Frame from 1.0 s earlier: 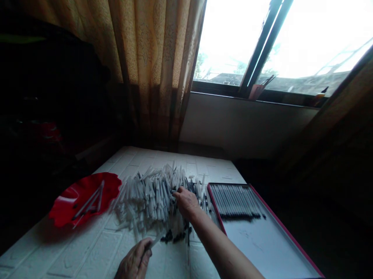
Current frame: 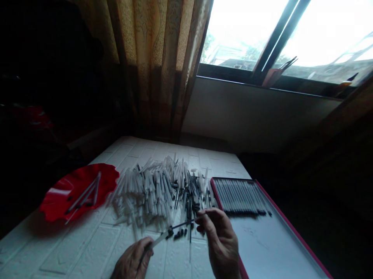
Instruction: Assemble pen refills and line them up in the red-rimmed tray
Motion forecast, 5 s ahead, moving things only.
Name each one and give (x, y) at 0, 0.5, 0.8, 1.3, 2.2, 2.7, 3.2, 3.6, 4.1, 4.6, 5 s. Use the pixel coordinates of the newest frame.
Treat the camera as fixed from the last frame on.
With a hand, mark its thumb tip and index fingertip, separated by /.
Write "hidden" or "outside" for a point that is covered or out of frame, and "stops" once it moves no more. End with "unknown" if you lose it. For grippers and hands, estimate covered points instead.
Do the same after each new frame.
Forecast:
clear pen barrel: (158, 240) (160, 245) (163, 247) (161, 246) (166, 250) (166, 253) (169, 257) stops
black ink refill: (185, 223) (184, 231) hidden hidden hidden hidden hidden hidden hidden hidden hidden
small black pen plug: hidden hidden hidden (185, 232) (179, 245) (178, 250) (180, 251) (181, 252) (181, 256) stops
left hand: (147, 256)/(152, 242) (151, 260)/(155, 246) (153, 261)/(158, 247) (152, 259)/(156, 246) (155, 261)/(159, 249) (155, 264)/(160, 251) (156, 266)/(163, 255) stops
right hand: (204, 216)/(203, 212) (201, 220)/(199, 219) (183, 236)/(176, 236) (190, 237)/(184, 231) (178, 251)/(180, 247) (180, 254)/(177, 252) (181, 254)/(184, 269) (184, 256)/(180, 252) (183, 251)/(182, 262) (182, 253)/(181, 267) (184, 259)/(180, 255)

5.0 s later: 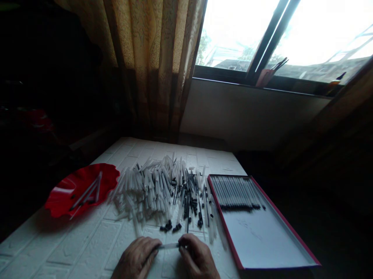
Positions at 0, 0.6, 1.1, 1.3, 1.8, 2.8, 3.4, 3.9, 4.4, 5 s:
clear pen barrel: (168, 246) (168, 247) (169, 247) (169, 248) (169, 247) (165, 256) (180, 240) (181, 251) (182, 256) (182, 262)
clear pen cap: hidden hidden hidden hidden hidden hidden (120, 216) (150, 236) (163, 245) (169, 256)
left hand: (157, 255)/(161, 245) (157, 255)/(161, 246) (157, 254)/(161, 247) (156, 254)/(161, 247) (156, 254)/(162, 248) (161, 261)/(164, 256) (121, 217)/(124, 215) (151, 237)/(154, 226) (166, 242)/(163, 237) (171, 256)/(172, 252)
right hand: (183, 248)/(179, 245) (182, 246)/(180, 249) (183, 246)/(179, 246) (183, 244)/(179, 249) (182, 245)/(180, 253) (172, 259)/(166, 254) (184, 248)/(179, 241) (186, 260)/(179, 250) unknown

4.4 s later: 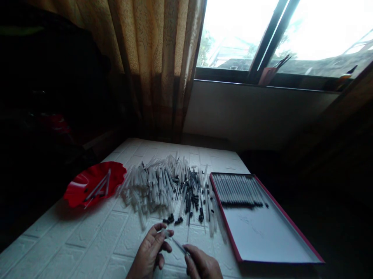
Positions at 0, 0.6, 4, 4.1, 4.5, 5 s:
clear pen cap: (165, 233) (170, 244) hidden hidden hidden hidden
left hand: (167, 230)/(166, 227) (172, 243)/(173, 242) unknown

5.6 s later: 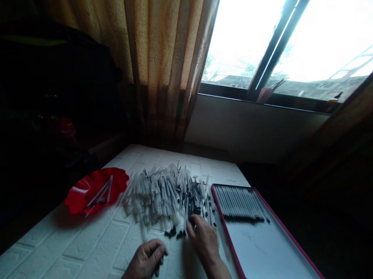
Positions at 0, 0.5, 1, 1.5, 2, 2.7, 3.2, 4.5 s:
clear pen barrel: (191, 217) (216, 233) (204, 233) (204, 236) (204, 236) (202, 236) (200, 239) (203, 241)
black ink refill: hidden hidden hidden hidden (180, 191) (177, 227) (176, 232) hidden
left hand: (164, 245)/(165, 258) (165, 247)/(166, 258) (172, 249)/(169, 260) (182, 215)/(184, 216) (186, 204)/(185, 197) (157, 232)/(164, 228) (154, 233)/(163, 234) (182, 233)/(185, 231)
right hand: (190, 222)/(189, 224) (222, 244)/(220, 238) (209, 247)/(204, 243) (209, 248)/(203, 242) (208, 247)/(203, 243) (214, 254)/(205, 237) (213, 258)/(203, 237) (212, 254)/(204, 242)

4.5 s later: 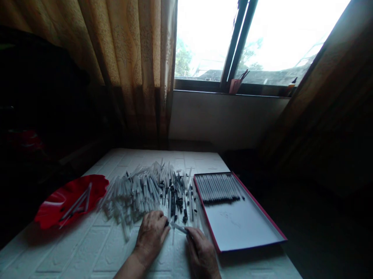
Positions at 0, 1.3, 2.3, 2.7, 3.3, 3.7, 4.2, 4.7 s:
clear pen barrel: (182, 229) (170, 239) stops
small black pen plug: (167, 222) (155, 239) stops
left hand: (164, 226)/(167, 223) (155, 241)/(156, 238) (157, 243)/(158, 239) (156, 242)/(158, 239) stops
right hand: (191, 238)/(183, 230) (189, 245)/(178, 236) (186, 244)/(179, 236) (186, 244)/(182, 239) (187, 243)/(187, 240) (188, 242)/(186, 237) (189, 238)/(189, 251) (189, 239)/(188, 249)

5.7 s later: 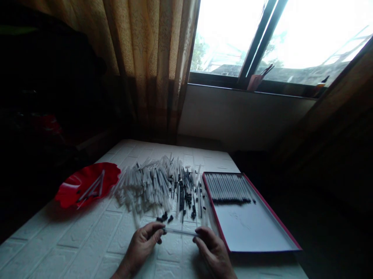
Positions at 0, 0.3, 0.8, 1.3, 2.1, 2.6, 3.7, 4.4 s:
clear pen barrel: (181, 232) (182, 233) (187, 233) (185, 231) (199, 216) (201, 218) (196, 220) (189, 221)
small black pen plug: (164, 230) (165, 231) (169, 236) hidden hidden hidden hidden hidden
pile of clear pen parts: (145, 186) (145, 186) (145, 186) (145, 186) (147, 187) (160, 178) (163, 184) (163, 185)
left hand: (164, 230)/(165, 228) (164, 230)/(166, 228) (166, 241)/(171, 238) (166, 246)/(171, 243) (141, 198)/(136, 189) (179, 203)/(173, 187) (150, 215)/(157, 204) (158, 197)/(156, 189)
right hand: (197, 238)/(195, 232) (198, 234)/(196, 243) (202, 231)/(199, 228) (186, 233)/(179, 233) (197, 226)/(194, 223) (199, 225)/(195, 223) (196, 231)/(192, 224) (192, 228)/(187, 223)

